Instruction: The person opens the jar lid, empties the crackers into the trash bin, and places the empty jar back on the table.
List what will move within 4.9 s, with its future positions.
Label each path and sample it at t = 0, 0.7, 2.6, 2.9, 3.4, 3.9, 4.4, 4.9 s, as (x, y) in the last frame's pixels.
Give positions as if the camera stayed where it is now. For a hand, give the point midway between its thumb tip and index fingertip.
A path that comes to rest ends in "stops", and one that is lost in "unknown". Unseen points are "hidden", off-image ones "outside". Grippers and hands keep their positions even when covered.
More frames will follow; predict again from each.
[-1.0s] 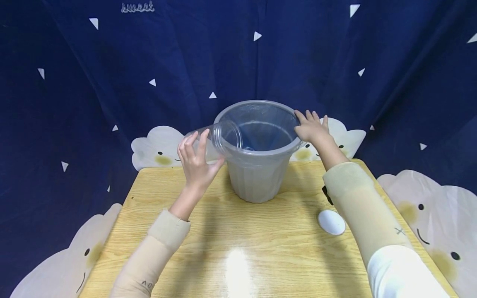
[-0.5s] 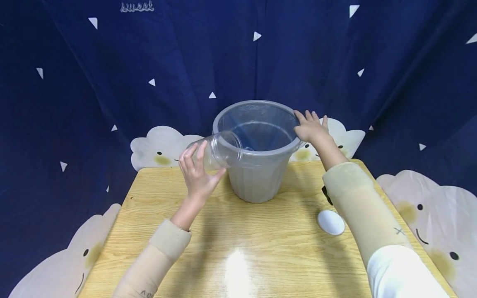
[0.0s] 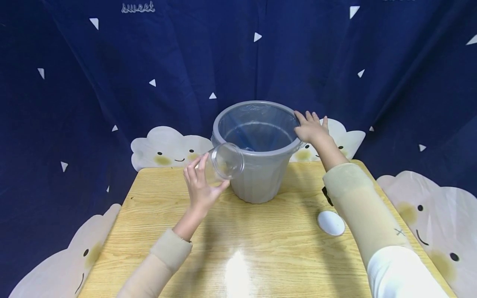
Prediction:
clear plastic jar: (218, 166) (227, 181) (244, 215) (245, 218) (245, 222) (247, 225) (248, 228) (249, 230)
left hand: (221, 166) (227, 183) (246, 215) (247, 218) (248, 222) (248, 226) (250, 228) (251, 230)

